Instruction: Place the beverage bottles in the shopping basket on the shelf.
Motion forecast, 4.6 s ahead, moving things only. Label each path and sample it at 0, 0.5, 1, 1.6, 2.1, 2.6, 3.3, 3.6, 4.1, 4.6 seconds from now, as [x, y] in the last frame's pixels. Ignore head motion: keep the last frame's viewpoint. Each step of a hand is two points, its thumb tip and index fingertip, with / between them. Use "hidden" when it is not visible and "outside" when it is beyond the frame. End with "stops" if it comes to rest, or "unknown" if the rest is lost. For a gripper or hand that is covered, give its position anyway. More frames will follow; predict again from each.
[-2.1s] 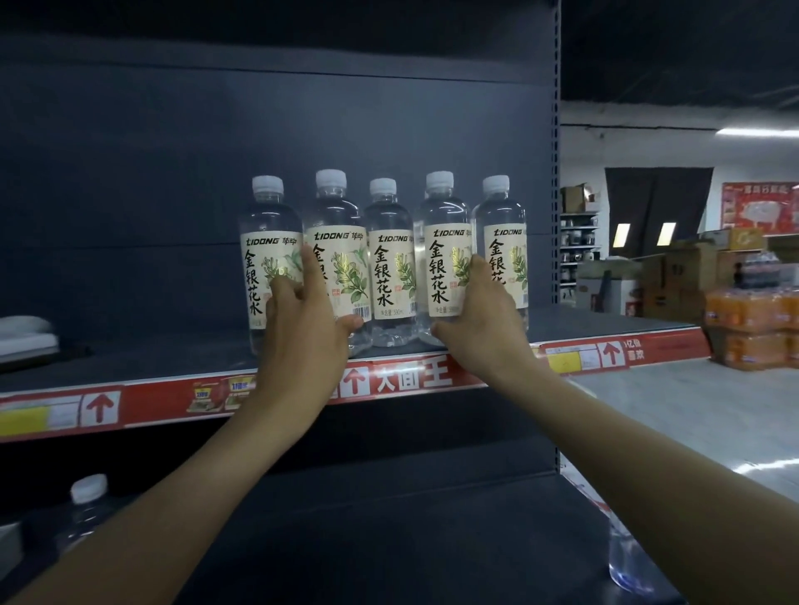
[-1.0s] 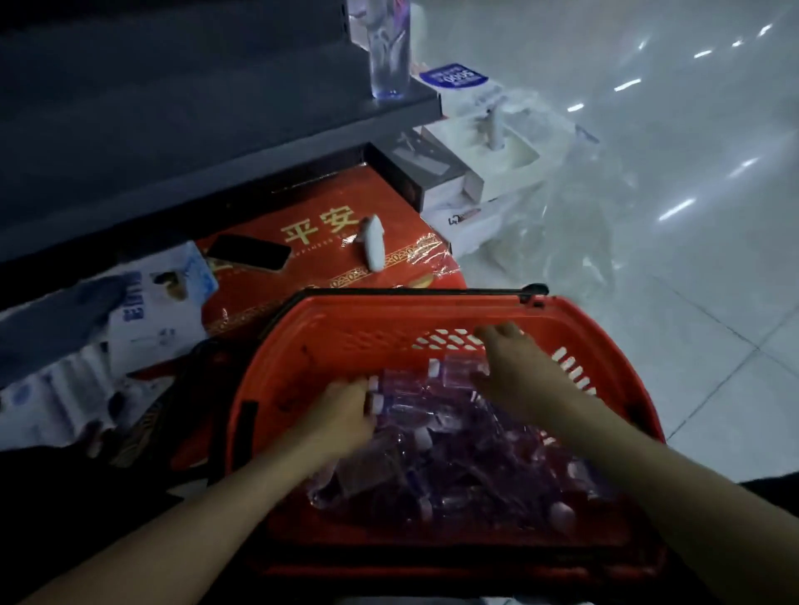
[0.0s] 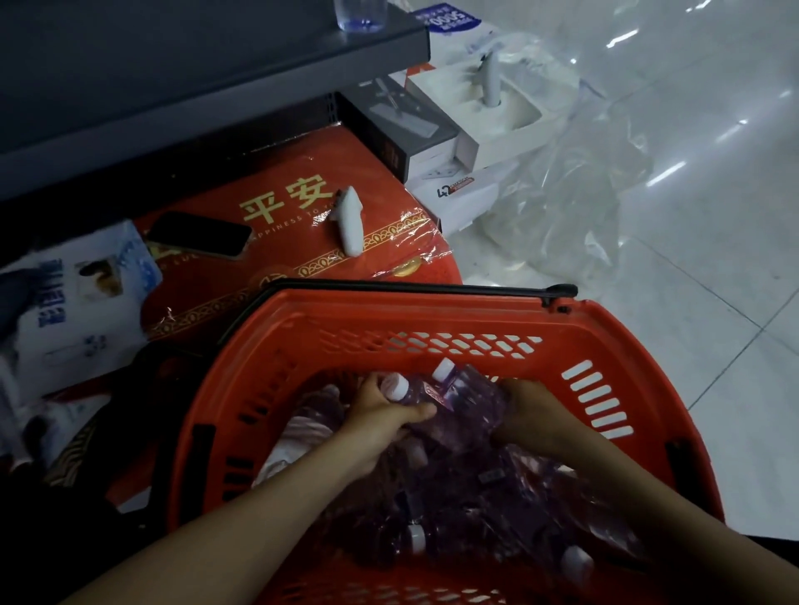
purple Ganten water bottle: [427, 410] [391, 300] outside outside outside outside [209, 2] stops
purple Ganten water bottle: [477, 395] [458, 328] outside outside outside outside [280, 3] stops
purple Ganten water bottle: hidden hidden hidden hidden hidden hidden [426, 394] [426, 394] [433, 388] [396, 343]
left hand: [440, 405]/[408, 381] [391, 239]/[413, 207] outside outside [194, 38]/outside [234, 21]/outside [382, 499]/[394, 457] [396, 428]/[396, 427] [441, 355]/[454, 380] [414, 337]/[401, 330]
right hand: [482, 429]/[482, 403] [453, 358]/[428, 285] [234, 33]/outside outside [224, 11]/outside [264, 12]/outside [471, 468]/[460, 416] [471, 489]/[442, 434] [493, 458]/[491, 436] [499, 464]/[486, 461]

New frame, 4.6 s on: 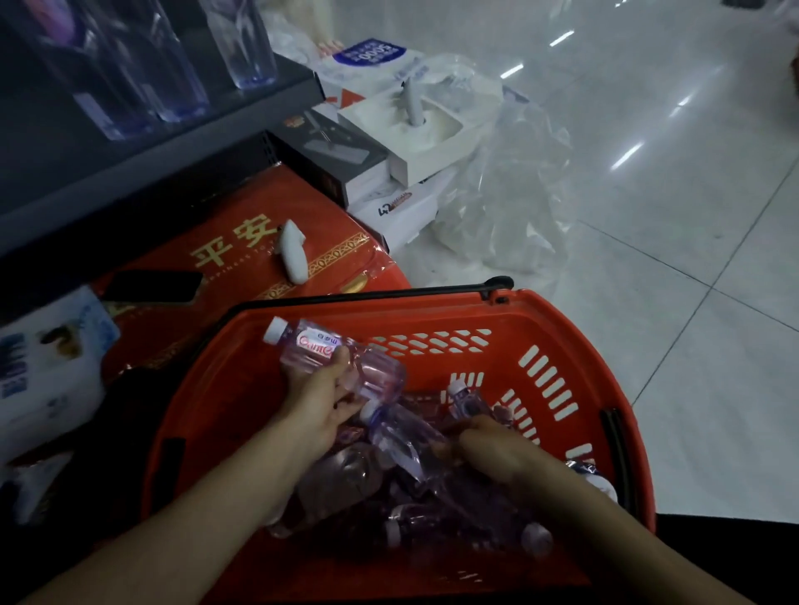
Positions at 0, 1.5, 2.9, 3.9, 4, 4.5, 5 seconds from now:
purple Ganten water bottle: [337, 357] outside outside stops
purple Ganten water bottle: [418, 449] outside outside stops
purple Ganten water bottle: hidden hidden hidden [487, 501] [493, 500] [450, 437] [325, 332]
purple Ganten water bottle: hidden hidden hidden [541, 472] [550, 468] [506, 424] [367, 308]
left hand: [350, 348]/[341, 344] outside [1, 191]/outside [492, 505]/[491, 482] [508, 486]/[494, 456] [481, 468]/[485, 445] [303, 313]/[323, 302]
right hand: [441, 453]/[432, 453] outside [58, 155]/[62, 85] [513, 455]/[506, 436] [511, 443]/[516, 442] [479, 385]/[462, 381] [380, 242]/[341, 266]

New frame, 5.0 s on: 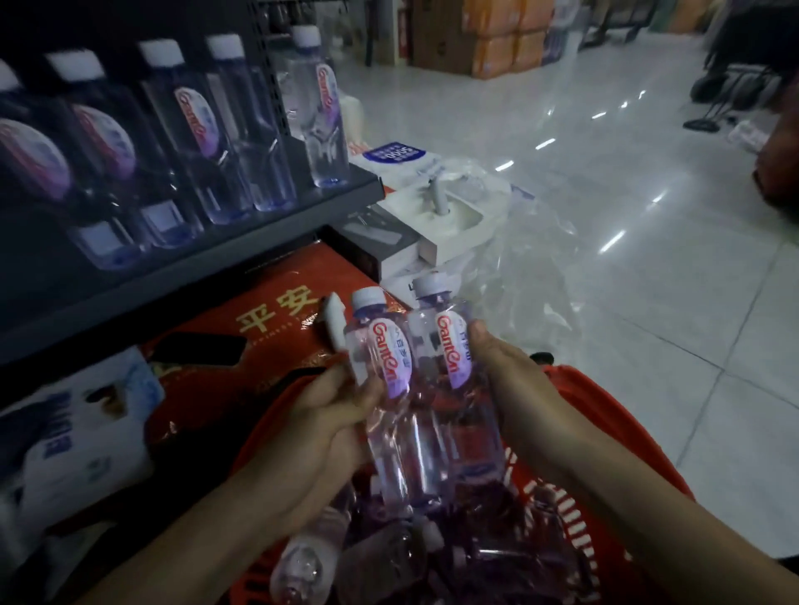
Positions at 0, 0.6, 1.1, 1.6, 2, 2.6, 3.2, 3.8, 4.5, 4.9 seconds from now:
purple Ganten water bottle: [395, 399] [129, 248] outside outside outside outside hidden hidden hidden hidden
purple Ganten water bottle: [456, 378] [202, 236] outside outside outside outside hidden hidden hidden hidden
honeysuckle water bottle with cream label: [312, 549] [312, 549] [312, 549] [312, 549] [312, 549] [312, 549] [330, 505] [358, 501] [367, 521] [365, 481]
honeysuckle water bottle with cream label: [385, 561] hidden hidden hidden hidden hidden [382, 557] [372, 553] [415, 510] [427, 467]
left hand: [389, 380]/[396, 371] [133, 268]/[112, 208] outside outside outside [391, 572]/[389, 554] [351, 566]/[366, 490] [355, 552]/[372, 499] [379, 570]/[376, 505] [380, 534]/[375, 456]
right hand: [467, 320]/[424, 340] [188, 237]/[186, 207] outside [9, 277]/[22, 232] [6, 274]/[35, 247] [465, 501]/[468, 493] [412, 569]/[418, 537] [406, 529]/[416, 523] [390, 509]/[434, 449] [428, 421]/[420, 414]

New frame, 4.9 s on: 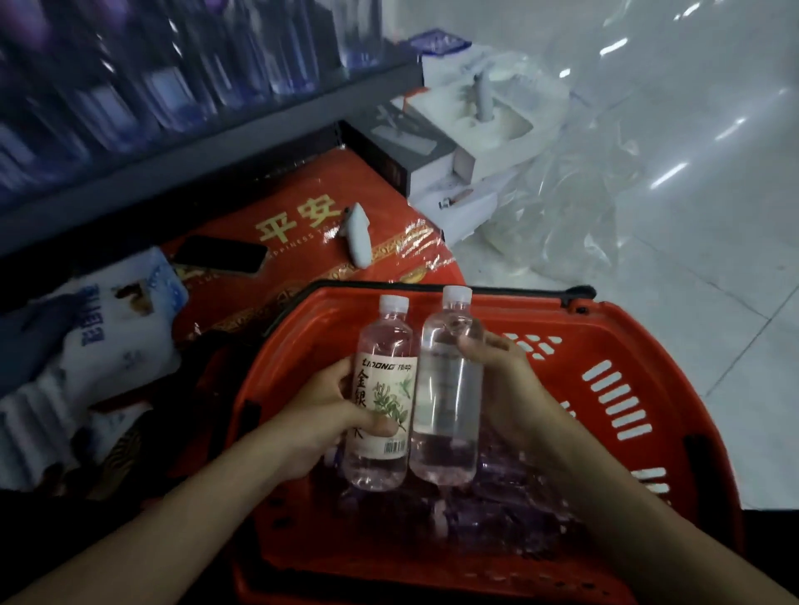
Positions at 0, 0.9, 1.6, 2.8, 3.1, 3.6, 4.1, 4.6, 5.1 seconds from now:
purple Ganten water bottle: hidden hidden hidden hidden hidden hidden hidden [416, 511] [413, 434]
purple Ganten water bottle: hidden hidden hidden hidden hidden hidden [518, 493] [497, 470] [503, 434]

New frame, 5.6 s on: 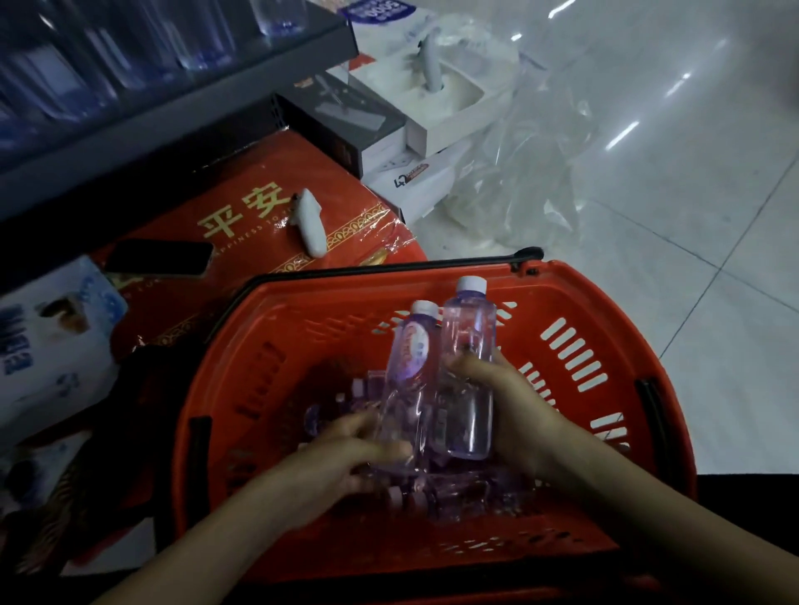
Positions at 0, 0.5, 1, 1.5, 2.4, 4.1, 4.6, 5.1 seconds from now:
purple Ganten water bottle: [408, 387] [322, 321] outside outside outside hidden hidden hidden
purple Ganten water bottle: [466, 369] [413, 325] [89, 107] outside outside hidden hidden hidden
purple Ganten water bottle: hidden hidden hidden hidden hidden [366, 427] [377, 414] [371, 369]
purple Ganten water bottle: hidden hidden hidden hidden hidden [459, 455] [452, 430] [422, 370]
left hand: [415, 462]/[416, 425] [351, 350]/[349, 277] [132, 204]/[84, 106] outside outside [367, 430]/[367, 384] [365, 446]/[371, 400] [382, 392]/[382, 352]
right hand: [440, 367]/[435, 346] [410, 355]/[404, 285] [167, 193]/[182, 104] outside outside [442, 454]/[438, 458] [456, 460]/[442, 430] [427, 388]/[407, 348]

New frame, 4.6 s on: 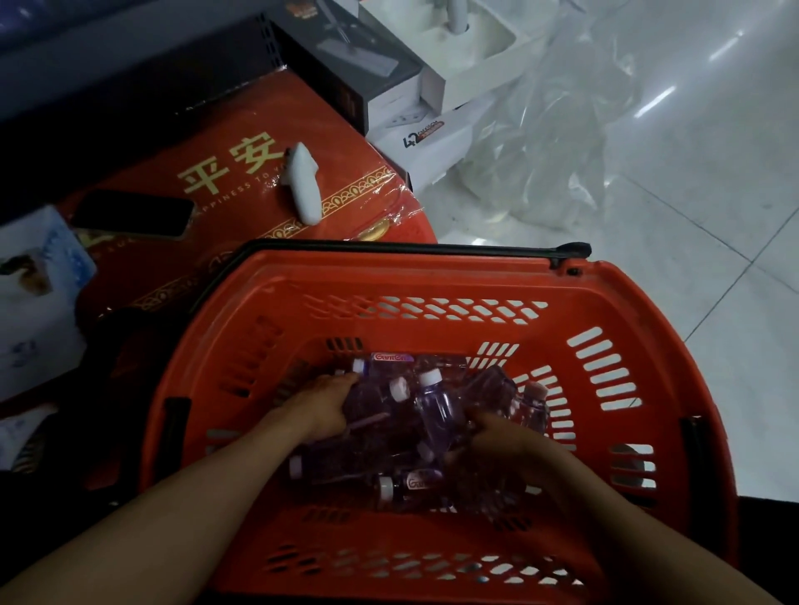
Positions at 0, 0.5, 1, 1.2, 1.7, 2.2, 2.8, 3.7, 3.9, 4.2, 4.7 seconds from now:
purple Ganten water bottle: [368, 399] [362, 365] [166, 222] outside outside outside outside hidden hidden hidden hidden
purple Ganten water bottle: [447, 427] [419, 368] [260, 226] outside outside outside outside hidden hidden hidden hidden
purple Ganten water bottle: hidden hidden hidden hidden hidden hidden hidden hidden [347, 439] [347, 440] [333, 403]
purple Ganten water bottle: [434, 486] [434, 486] [434, 486] [434, 486] [434, 486] [434, 486] [434, 486] [434, 486] [434, 486] [435, 485] [415, 481]
left hand: [353, 434]/[363, 384] [372, 393]/[375, 344] [203, 269]/[166, 186] outside outside outside outside [349, 410]/[335, 404] [365, 438]/[345, 429] [367, 424]/[368, 435] [356, 394]/[359, 401]
right hand: [449, 460]/[437, 426] [424, 390]/[404, 343] [226, 275]/[235, 161] outside outside outside outside [438, 343]/[426, 327] [446, 441]/[437, 419] [445, 471]/[448, 441] [437, 492]/[442, 450]

